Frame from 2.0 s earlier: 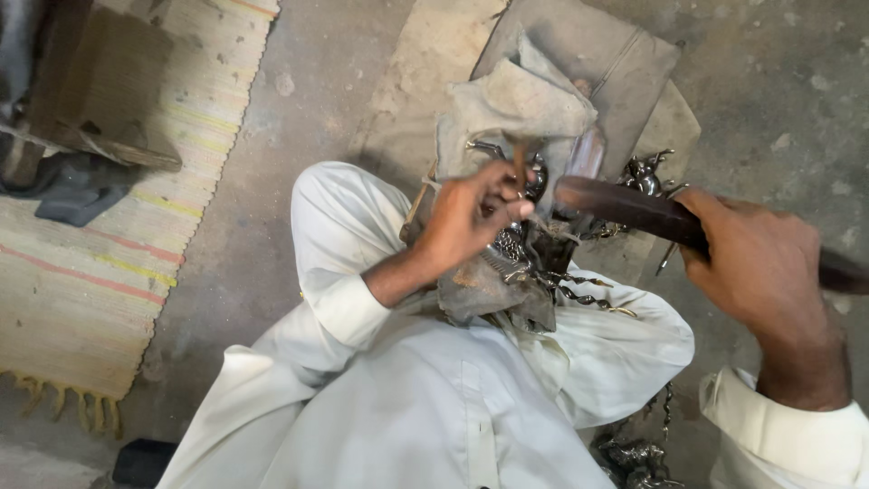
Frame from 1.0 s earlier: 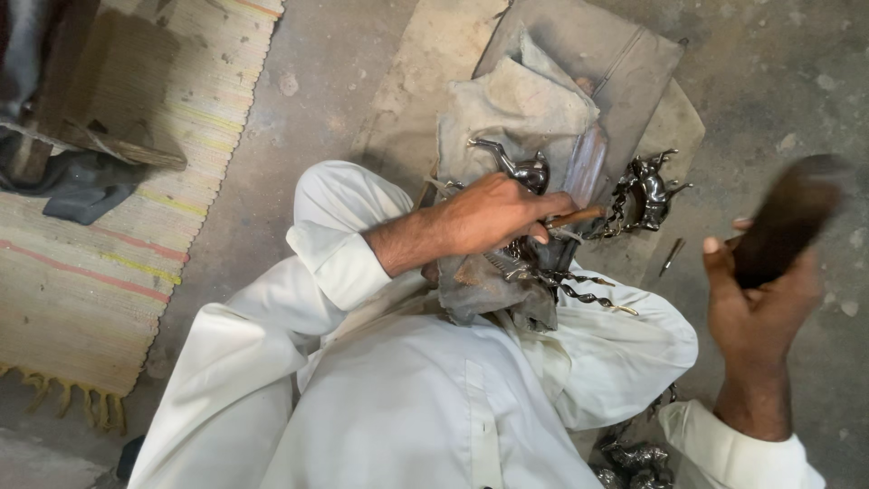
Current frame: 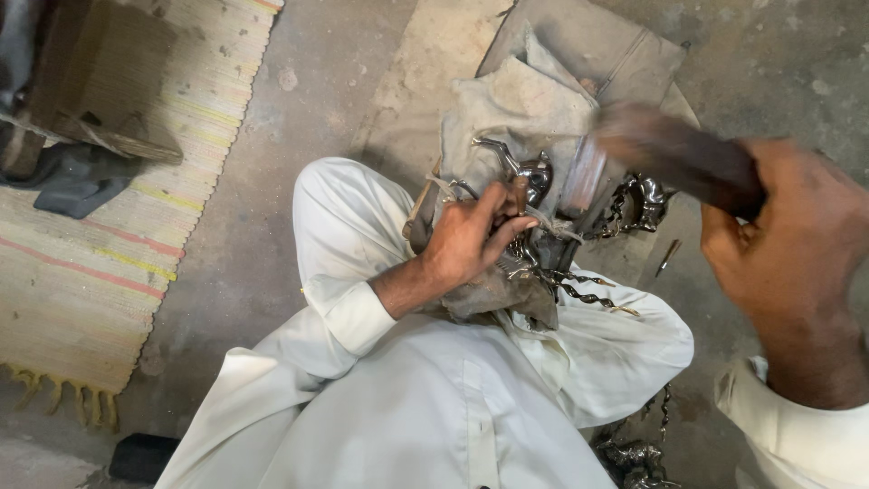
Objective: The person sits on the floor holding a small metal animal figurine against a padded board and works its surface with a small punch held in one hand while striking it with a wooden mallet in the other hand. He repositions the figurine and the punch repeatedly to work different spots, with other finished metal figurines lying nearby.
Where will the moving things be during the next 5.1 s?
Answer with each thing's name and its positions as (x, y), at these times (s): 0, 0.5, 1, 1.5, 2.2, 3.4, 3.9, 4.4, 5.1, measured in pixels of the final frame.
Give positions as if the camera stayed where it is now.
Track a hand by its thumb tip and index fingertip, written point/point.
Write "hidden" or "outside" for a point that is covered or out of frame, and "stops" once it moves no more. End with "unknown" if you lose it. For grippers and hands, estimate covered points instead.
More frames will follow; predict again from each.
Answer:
dark wooden mallet stick: (713, 173) (703, 185) (692, 233) (690, 262) (693, 190) (680, 197) (724, 257) (667, 291) (698, 251)
small wood-handled punch: (517, 198) (543, 203) (543, 177) (582, 219) (554, 202) (494, 150) (576, 213) (584, 239) (584, 210)
left hand: (527, 224)/(508, 203) (539, 231)/(524, 207) (551, 214)/(563, 173) (553, 243)/(573, 214) (545, 231)/(537, 202) (516, 185)/(507, 152) (551, 241)/(569, 207) (546, 251)/(571, 232) (554, 236)/(571, 206)
right hand: (705, 188)/(717, 161) (695, 201)/(711, 166) (662, 256)/(660, 225) (677, 272)/(703, 256) (693, 215)/(702, 166) (685, 228)/(689, 189) (675, 264)/(705, 247) (658, 309)/(679, 291) (680, 270)/(701, 250)

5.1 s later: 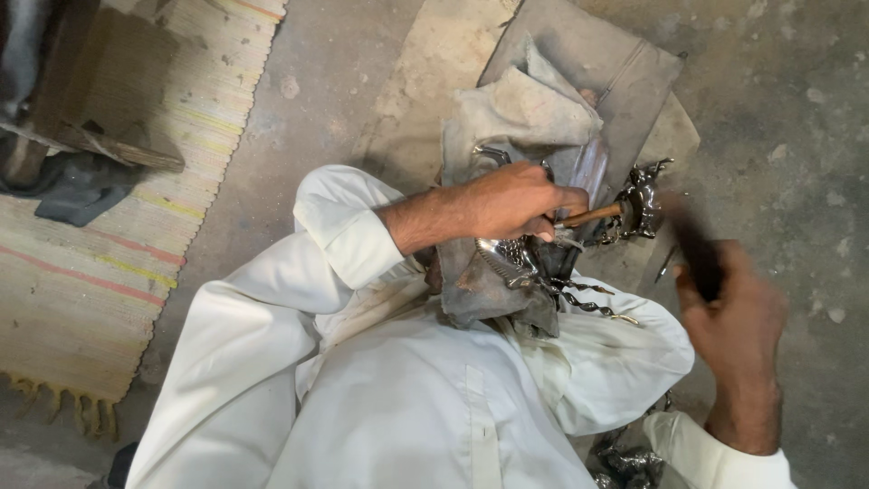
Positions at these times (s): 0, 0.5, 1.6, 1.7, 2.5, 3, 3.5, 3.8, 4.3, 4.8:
dark wooden mallet stick: (698, 258) (772, 176) (704, 261) (753, 263) (693, 285) (686, 267) (698, 224) (725, 167) (661, 220) (639, 254)
small wood-handled punch: (585, 217) (566, 200) (581, 229) (581, 235) (581, 244) (581, 222) (566, 199) (552, 196) (463, 157) (463, 168)
left hand: (555, 243)/(572, 213) (545, 229)/(548, 203) (552, 250)/(579, 224) (546, 253)/(574, 228) (542, 255)/(576, 239) (552, 247)/(570, 219) (544, 230)/(549, 204) (540, 227)/(540, 194) (479, 194)/(475, 170) (459, 199)/(471, 183)
right hand: (680, 276)/(700, 257) (707, 211)/(741, 186) (699, 276)/(714, 256) (689, 275)/(713, 269) (682, 296)/(702, 283) (681, 277)/(704, 263) (687, 235)/(709, 215) (696, 187)/(731, 152) (629, 253)/(639, 226) (606, 264)/(609, 245)

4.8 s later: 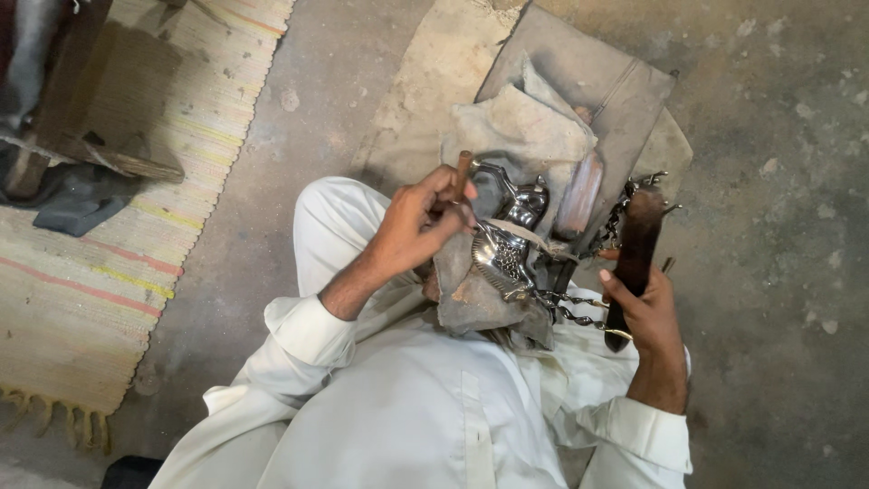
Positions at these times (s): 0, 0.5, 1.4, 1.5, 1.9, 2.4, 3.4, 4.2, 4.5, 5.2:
dark wooden mallet stick: (634, 265) (569, 336) (532, 353) (532, 353) (532, 353) hidden hidden hidden hidden (606, 253)
small wood-handled punch: (460, 181) (431, 183) (420, 183) (420, 181) (416, 185) (412, 191) (447, 171) (412, 174) (397, 155) (507, 153)
thin grey holding strap: (516, 230) (516, 230) (516, 230) (516, 230) (516, 230) (513, 231) (500, 247) (509, 252) stops
left hand: (456, 211)/(469, 195) (444, 198)/(438, 189) (442, 197)/(446, 172) (452, 191)/(456, 162) (453, 138)/(455, 122) (452, 220)/(438, 215) (472, 202)/(453, 198) (415, 191)/(417, 176) (412, 176)/(407, 170) (503, 200)/(510, 174)
right hand: (602, 276)/(605, 257) (552, 307)/(552, 303) (638, 286)/(587, 249) (576, 297)/(558, 243) (558, 288)/(548, 240) (541, 268)/(540, 246) (563, 267)/(550, 255) (649, 255)/(642, 248) (547, 251)/(550, 249) (597, 239)/(585, 235)

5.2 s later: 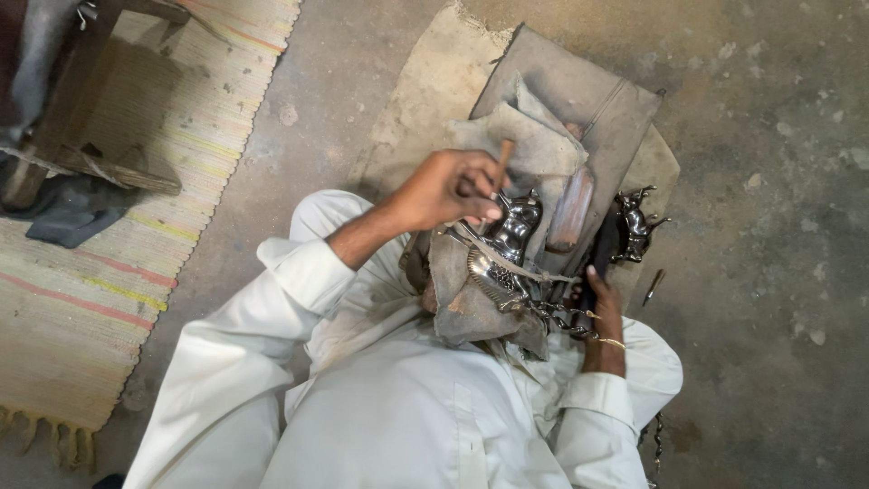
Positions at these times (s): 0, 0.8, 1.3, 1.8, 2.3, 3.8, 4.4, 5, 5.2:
dark wooden mallet stick: (599, 265) (647, 303) (700, 322) (706, 304) (665, 260) (675, 236) (682, 163) (653, 184) (662, 165)
small wood-handled punch: (501, 167) (559, 256) (563, 256) (557, 239) (547, 228) (569, 194) (559, 176) (543, 167) (527, 169)
left hand: (498, 213)/(504, 187) (531, 264)/(553, 250) (528, 260)/(552, 247) (529, 250)/(548, 234) (521, 241)/(540, 224) (542, 223)/(556, 202) (540, 214)/(545, 186) (534, 208)/(533, 181) (531, 203)/(520, 178)
right hand: (590, 252)/(578, 248) (658, 320)/(681, 302) (660, 324)/(677, 299) (662, 300)/(696, 288) (672, 271)/(685, 239) (663, 248)/(686, 220) (663, 215)/(683, 187) (660, 211)/(664, 182) (653, 190)/(669, 159)

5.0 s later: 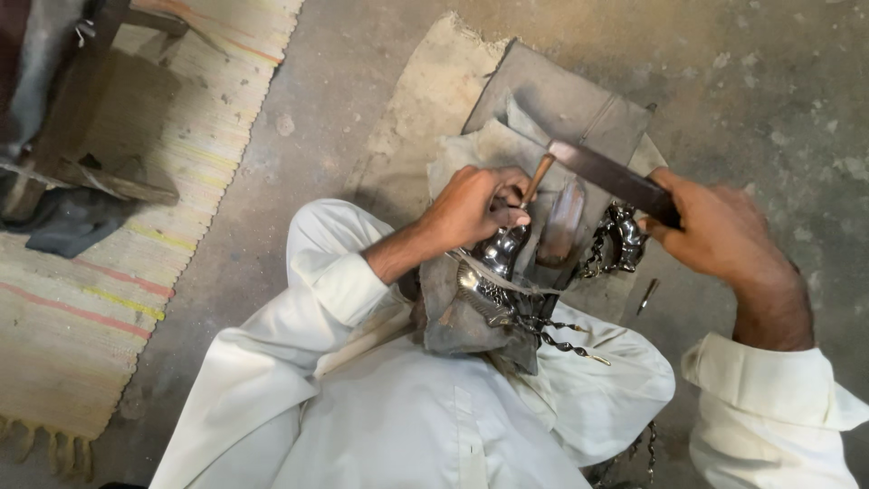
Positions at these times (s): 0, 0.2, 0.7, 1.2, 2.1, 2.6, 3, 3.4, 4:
dark wooden mallet stick: (645, 197) (653, 179) (676, 202) (672, 249) (653, 215) (659, 205) (665, 248) (640, 284) (645, 264)
small wood-handled punch: (536, 179) (520, 181) (552, 197) (506, 173) (544, 217) (547, 221) (553, 235) (566, 251) (560, 234)
left hand: (527, 220)/(526, 194) (524, 216)/(514, 190) (532, 231)/(546, 203) (506, 217)/(506, 193) (529, 250)/(536, 222) (528, 255)/(541, 223) (531, 266)/(555, 233) (533, 275)/(557, 257) (530, 264)/(555, 234)
right hand: (652, 223)/(657, 195) (645, 203)/(660, 172) (663, 218)/(680, 185) (636, 275)/(641, 252) (644, 250)/(658, 211) (640, 251)/(658, 221) (640, 274)/(665, 262) (631, 304)/(650, 283) (638, 287)/(660, 261)

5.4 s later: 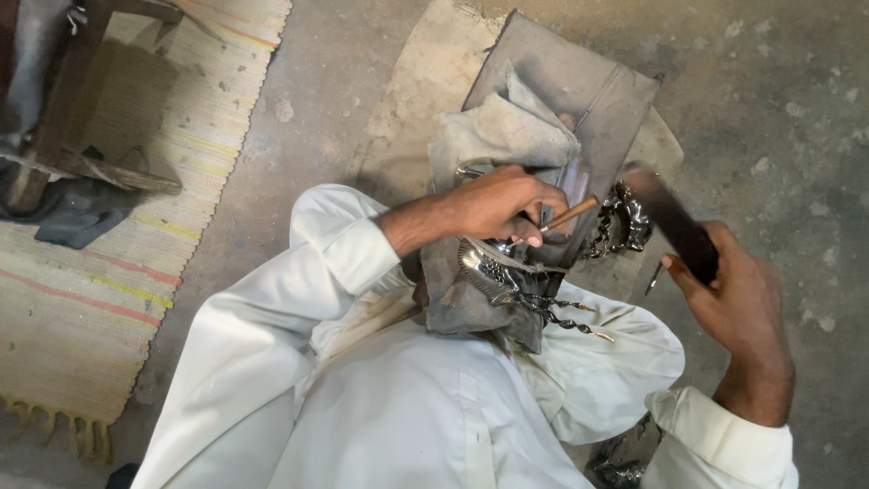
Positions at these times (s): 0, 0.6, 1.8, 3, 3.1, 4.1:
dark wooden mallet stick: (683, 236) (707, 266) (638, 176) (650, 287) (681, 260) (633, 131)
small wood-handled punch: (568, 215) (564, 215) (499, 164) (564, 223) (564, 223) (516, 189)
left hand: (538, 246)/(558, 221) (538, 252)/(556, 222) (515, 201)/(509, 179) (531, 253)/(554, 228) (532, 250)/(555, 229) (513, 226)/(504, 203)
right hand: (664, 265)/(682, 242) (654, 278)/(682, 260) (635, 212)/(641, 180) (642, 299)/(659, 275) (647, 281)/(671, 265) (636, 178)/(641, 141)

